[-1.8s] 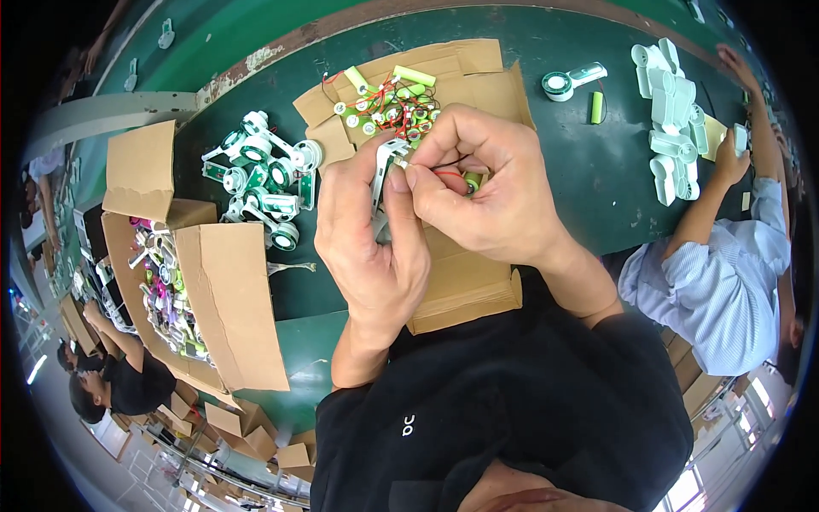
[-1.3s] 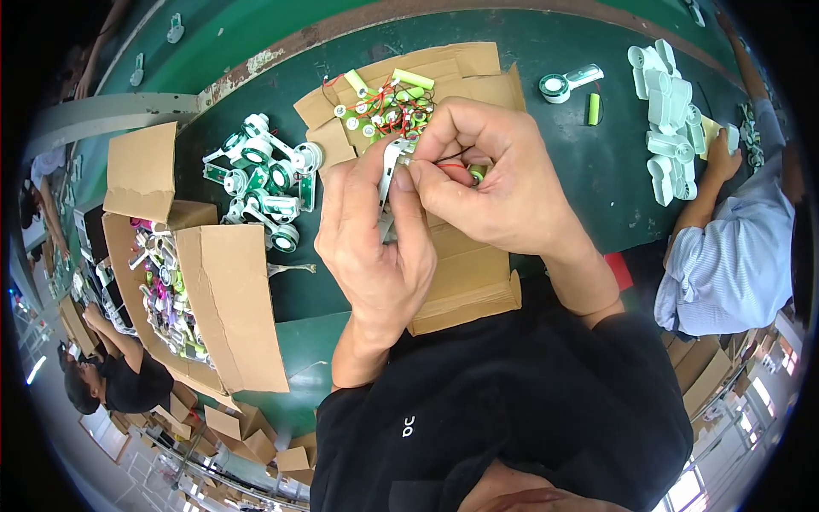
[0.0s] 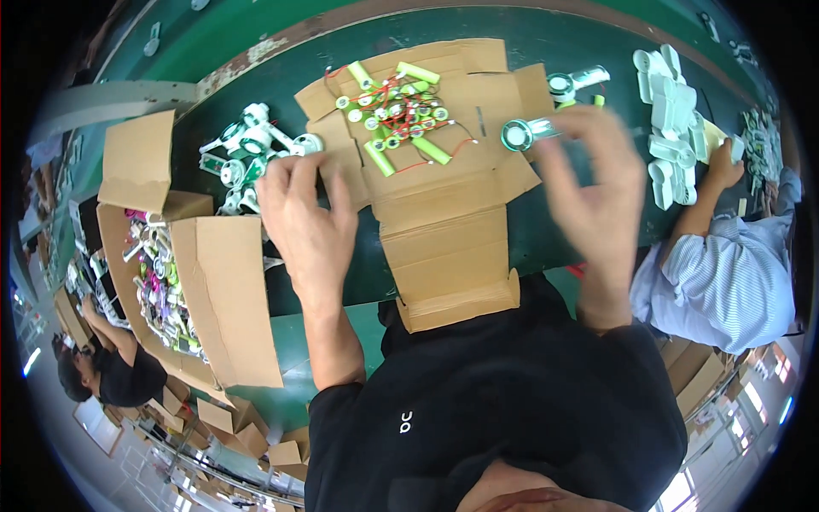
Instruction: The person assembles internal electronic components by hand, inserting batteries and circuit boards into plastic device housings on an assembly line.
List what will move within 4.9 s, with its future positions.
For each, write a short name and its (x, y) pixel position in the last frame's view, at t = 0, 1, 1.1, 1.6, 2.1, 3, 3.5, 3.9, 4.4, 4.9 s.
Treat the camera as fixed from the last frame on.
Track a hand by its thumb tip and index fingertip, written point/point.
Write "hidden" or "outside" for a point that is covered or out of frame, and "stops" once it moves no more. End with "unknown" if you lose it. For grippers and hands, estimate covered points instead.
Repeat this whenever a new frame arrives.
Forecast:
mint plastic housing with circuit board: (532, 132) (549, 129) stops
mint plastic housing with circuit board: (307, 151) (305, 162) (294, 165) (375, 200) (374, 198) (374, 198) (379, 208) (361, 201) (409, 201) (418, 200)
green battery with wires: (431, 150) (469, 170) hidden hidden hidden hidden (475, 232) (424, 234) (442, 232) (459, 229)
left hand: (333, 173)/(322, 160) (316, 167)/(292, 146) (314, 173)/(285, 154) (370, 224)/(343, 206) (428, 237)/(420, 217) (453, 251)/(439, 245) (379, 211)/(376, 190) (371, 200)/(367, 166) (419, 190)/(417, 160) (419, 188)/(415, 153)
right hand: (552, 142)/(558, 124) (487, 156)/(475, 132) (479, 155)/(467, 127) (472, 157)/(474, 153) (455, 203)/(461, 196) (470, 238)/(468, 235) (462, 205)/(465, 203) (429, 212)/(434, 207) (431, 192)/(440, 190) (431, 184)/(440, 187)

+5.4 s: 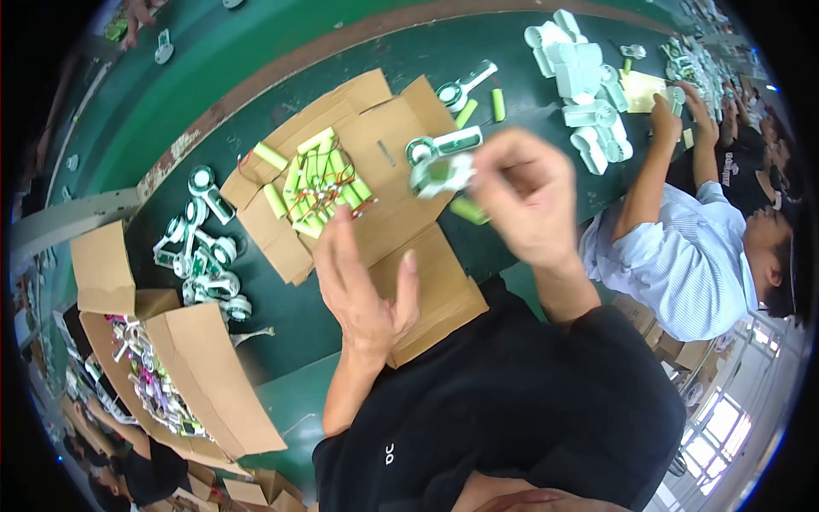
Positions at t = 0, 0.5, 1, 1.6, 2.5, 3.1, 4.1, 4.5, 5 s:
mint plastic housing with circuit board: (444, 143) (436, 156) (484, 95) (435, 134) stops
mint plastic housing with circuit board: (442, 175) hidden hidden (506, 107) stops
green battery with wires: (470, 210) (507, 112) stops
mint plastic housing with circuit board: (210, 195) (210, 195) (210, 195) (210, 195) (144, 228) (237, 286) (291, 246) (298, 247) (301, 248)
green battery with wires: (270, 156) (270, 156) (270, 156) (270, 156) (272, 185) (290, 206) (362, 240) (381, 238) (375, 242)
left hand: (402, 250)/(344, 205) (426, 259)/(405, 215) (408, 261)/(394, 219) (200, 238)/(206, 198) (146, 231)/(136, 207) (226, 278)/(197, 232) (305, 215)/(308, 213) (304, 231)/(307, 206) (310, 231)/(308, 204)
right hand: (466, 175)/(468, 172) (430, 173)/(434, 138) (468, 98)/(489, 75) (380, 208)/(375, 192) (252, 143)/(260, 129) (264, 175)/(260, 164) (328, 213)/(330, 207) (336, 214)/(340, 208) (313, 233)/(323, 224)

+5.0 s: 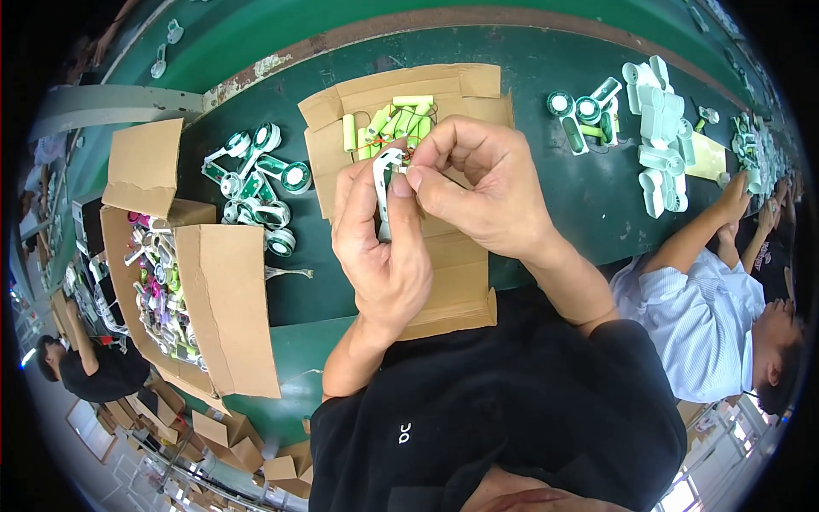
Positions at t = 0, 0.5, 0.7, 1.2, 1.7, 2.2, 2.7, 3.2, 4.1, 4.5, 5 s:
mint plastic housing with circuit board: (385, 192) (392, 189) (395, 189) (416, 176) (564, 113) (568, 154) stops
green battery with wires: (458, 208) (451, 211) (451, 210) (462, 198) (587, 139) (588, 169) stops
mint plastic housing with circuit board: (284, 173) (284, 173) (284, 173) (284, 173) (284, 173) (273, 156) (284, 185) (275, 187) (336, 216) (363, 215) (389, 206)
green battery with wires: hidden hidden hidden hidden hidden hidden hidden (420, 133) (472, 156) (475, 152) (484, 144)
left hand: (401, 178)/(404, 151) (405, 174)/(401, 141) (409, 173)/(410, 145) (425, 182)/(416, 137) (265, 184)/(277, 160) (266, 176)/(264, 148) (270, 174)/(271, 176) (262, 187)/(253, 177) (330, 194)/(334, 169) (352, 191)/(366, 163) (388, 204)/(377, 138)
right hand: (407, 179)/(418, 174) (413, 168)/(416, 164) (413, 166)/(416, 167) (433, 161)/(432, 158) (593, 109)/(594, 100) (453, 198)/(458, 183) (471, 168)/(477, 164) (442, 119)/(438, 110) (491, 157)/(483, 126) (505, 138)/(515, 110) (521, 136)/(516, 128)

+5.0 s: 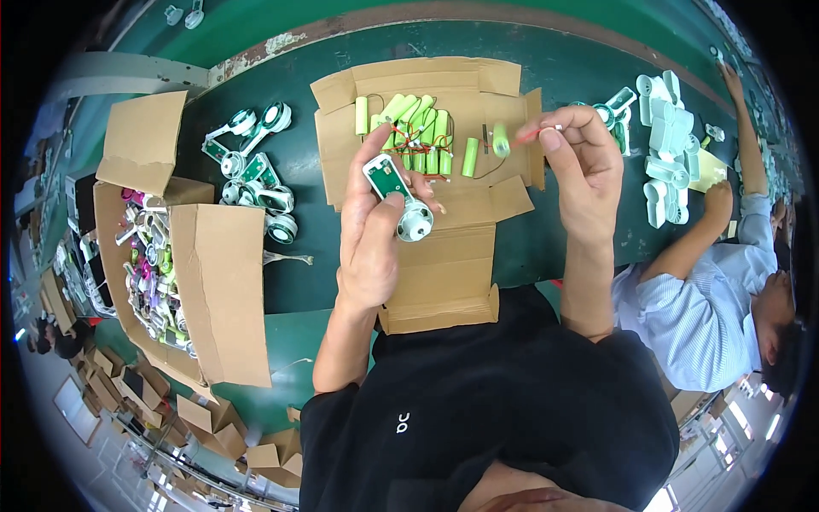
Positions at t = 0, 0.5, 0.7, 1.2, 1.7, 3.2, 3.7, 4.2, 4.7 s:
mint plastic housing with circuit board: (398, 197) (390, 184) (396, 178) (402, 207) (401, 187) (545, 146) (569, 119) (569, 119) hidden
green battery with wires: (500, 141) (457, 197) hidden hidden hidden (606, 176) hidden hidden hidden
left hand: (398, 194)/(390, 127) (402, 181)/(402, 139) (425, 173)/(408, 135) (431, 187)/(412, 161) (419, 186)/(421, 146) (447, 190)/(395, 116) (305, 17)/outside outside outside
right hand: (539, 136)/(534, 128) (459, 169)/(447, 163) (449, 176)/(434, 168) (445, 194)/(440, 187) (445, 190)/(451, 183) (575, 153)/(579, 153) (611, 41)/(625, 20) outside outside

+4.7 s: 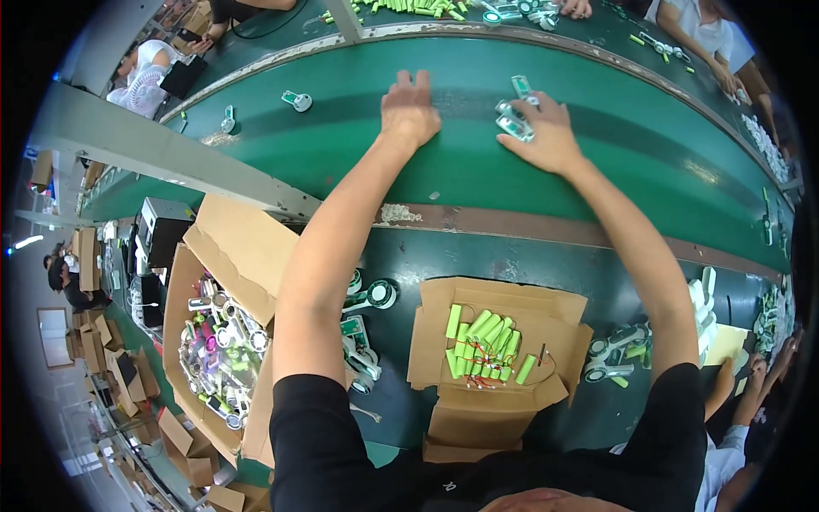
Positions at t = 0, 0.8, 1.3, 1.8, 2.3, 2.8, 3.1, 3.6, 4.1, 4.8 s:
green battery with wires: (525, 369) (525, 369) (525, 369) (525, 369) (525, 369) (525, 369) (524, 367) (518, 403) (529, 415) (545, 434)
bunch of mint plastic housings: (361, 109) (328, 111) (362, 125) (351, 286) (396, 382) stops
bunch of mint plastic housings: (517, 115) (502, 151) (394, 281) (390, 343) stops
mint plastic housing with circuit board: hidden hidden hidden (398, 279) (546, 401) (463, 405) (465, 402) (474, 397) (479, 395) (492, 407)
left hand: (435, 110)/(419, 83) (323, 90)/(290, 90) (369, 104)/(347, 99) (376, 290)/(350, 251) (460, 416)/(448, 386) (463, 397)/(483, 388) (465, 393)/(485, 383) (506, 406)/(503, 383) (514, 402)/(507, 388) (502, 406)/(508, 393)
right hand: (502, 141)/(515, 102) (494, 174)/(501, 136) (373, 296)/(375, 256) (403, 298)/(400, 271) (538, 432)/(550, 410) (544, 360)/(560, 361) (549, 355)/(557, 359) (530, 391)/(537, 386) (520, 405)/(526, 400) (519, 413)/(526, 412)

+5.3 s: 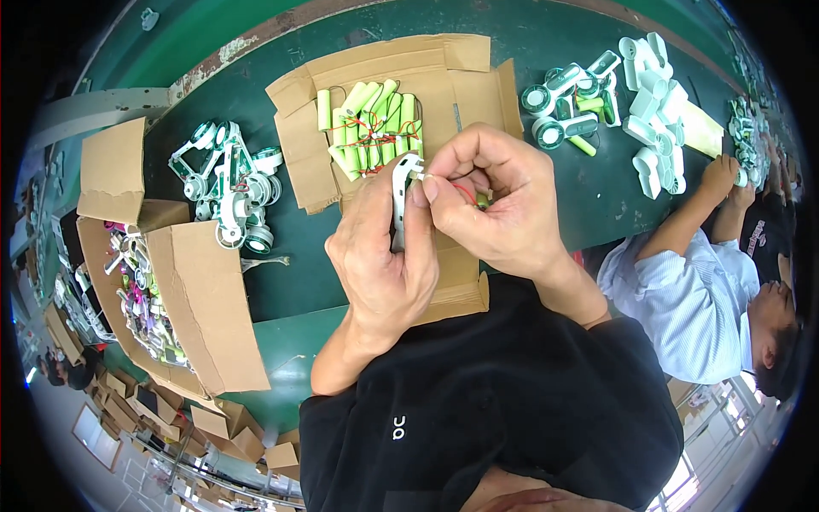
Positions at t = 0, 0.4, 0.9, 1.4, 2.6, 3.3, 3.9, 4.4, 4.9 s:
green battery with wires: (481, 200) (485, 193) (543, 144) (588, 106) hidden hidden hidden hidden hidden
mint plastic housing with circuit board: (403, 198) (408, 196) (412, 174) (571, 95) hidden hidden hidden hidden hidden
mint plastic housing with circuit board: hidden hidden hidden (232, 192) (360, 163) (369, 166) (391, 170) (382, 185) (377, 170)
green battery with wires: hidden hidden hidden (416, 149) (465, 144) (429, 199) (442, 190) (486, 187) (466, 183)
left hand: (418, 189)/(405, 162) (416, 187)/(406, 157) (425, 185)/(408, 148) (245, 185)/(219, 173) (367, 182)/(352, 147) (417, 183)/(381, 146) (421, 180)/(396, 147) (414, 175)/(384, 150) (401, 166)/(384, 142)
right hand: (428, 186)/(436, 177) (428, 183)/(436, 177) (434, 169)/(435, 162) (605, 100)/(609, 89) (449, 154)/(452, 148) (447, 144)/(431, 138) (434, 146)/(424, 141) (430, 176)/(427, 172) (427, 173)/(434, 161)

